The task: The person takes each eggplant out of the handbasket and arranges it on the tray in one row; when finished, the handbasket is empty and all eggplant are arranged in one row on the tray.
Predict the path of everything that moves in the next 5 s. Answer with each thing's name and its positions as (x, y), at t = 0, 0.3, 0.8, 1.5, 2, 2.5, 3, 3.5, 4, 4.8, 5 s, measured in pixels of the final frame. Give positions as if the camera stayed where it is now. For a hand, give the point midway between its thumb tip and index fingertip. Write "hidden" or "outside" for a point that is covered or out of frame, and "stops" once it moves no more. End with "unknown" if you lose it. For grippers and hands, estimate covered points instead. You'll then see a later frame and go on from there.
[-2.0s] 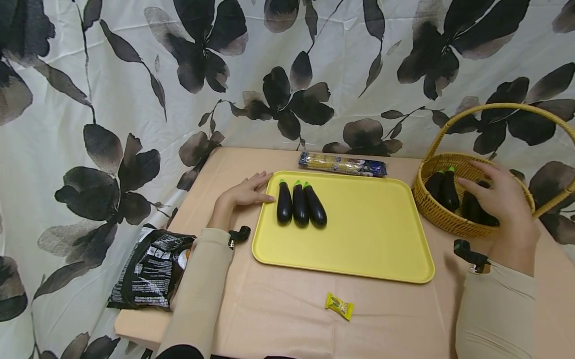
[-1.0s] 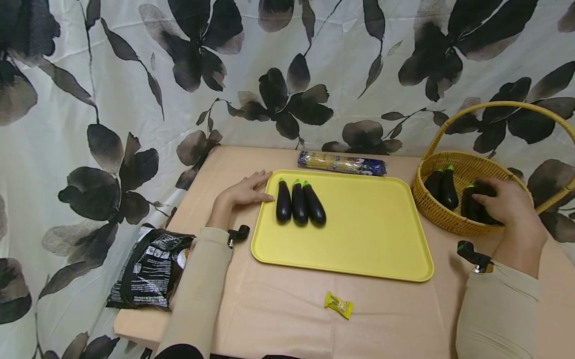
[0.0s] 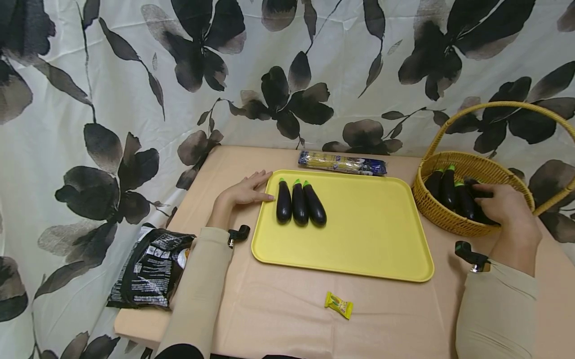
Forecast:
long eggplant with purple stem: (479, 197) (476, 194) (476, 179) (459, 170) (431, 165) (402, 164) (373, 172) (353, 187) (342, 197) (335, 204) (335, 204)
right hand: (481, 190) (480, 184) (475, 170) (460, 161) (434, 156) (402, 153) (369, 163) (346, 180) (334, 190) (327, 198) (325, 199)

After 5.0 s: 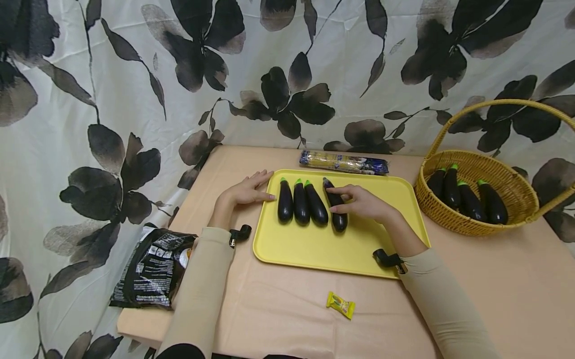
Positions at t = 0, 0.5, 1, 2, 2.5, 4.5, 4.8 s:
right hand: (327, 199) (324, 202) (323, 202) (349, 173) (383, 158) (453, 174) (456, 178)

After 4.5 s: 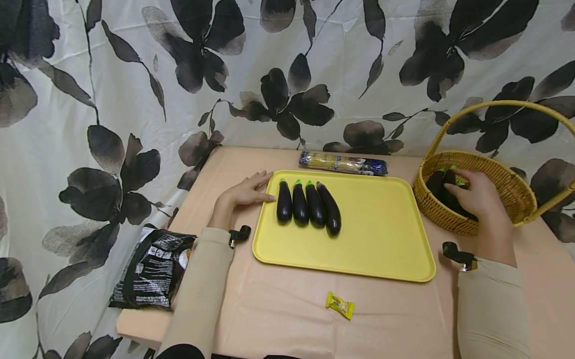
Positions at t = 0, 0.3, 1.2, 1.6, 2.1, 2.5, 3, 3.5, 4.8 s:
eggplant with green stem: (448, 185) (448, 185) (448, 186) (447, 180) (447, 177) (447, 175) (453, 171) (459, 164) (400, 168)
right hand: (452, 174) (455, 178) (446, 184) (447, 183) (445, 180) (444, 178) (451, 171) (450, 164) (392, 167)

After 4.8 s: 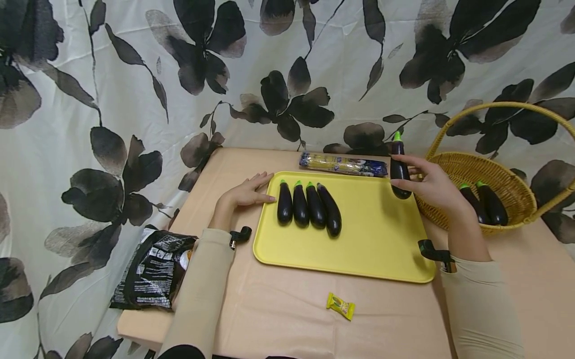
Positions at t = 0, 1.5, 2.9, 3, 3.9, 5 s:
eggplant with green stem: (400, 169) (355, 195) (346, 207) stops
right hand: (392, 168) (346, 194) (339, 206) (338, 206) (359, 177) (428, 149)

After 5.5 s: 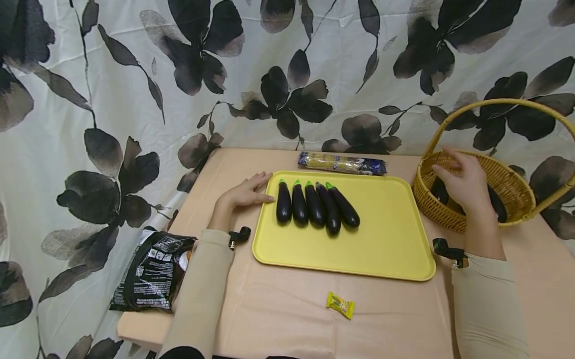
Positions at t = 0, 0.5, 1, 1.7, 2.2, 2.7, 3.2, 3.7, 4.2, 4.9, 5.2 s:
eggplant with green stem: (439, 190) (439, 190) (439, 190) (440, 187) (444, 183) (448, 177) (453, 168) (447, 165) (420, 167) (385, 182) (379, 184)
right hand: (441, 155) (443, 167) (443, 174) (441, 178) (444, 174) (446, 169) (447, 160) (442, 156) (415, 160) (379, 176) (372, 179)

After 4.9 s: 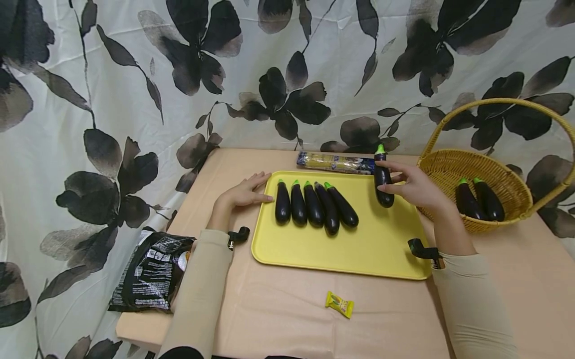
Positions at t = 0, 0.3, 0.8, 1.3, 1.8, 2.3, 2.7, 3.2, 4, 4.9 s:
eggplant with green stem: (383, 179) (376, 182) (368, 188) (361, 198) (360, 204) stops
right hand: (376, 174) (370, 178) (362, 184) (354, 193) (351, 198) (350, 199) (351, 196) (365, 179) (421, 151) (455, 162)

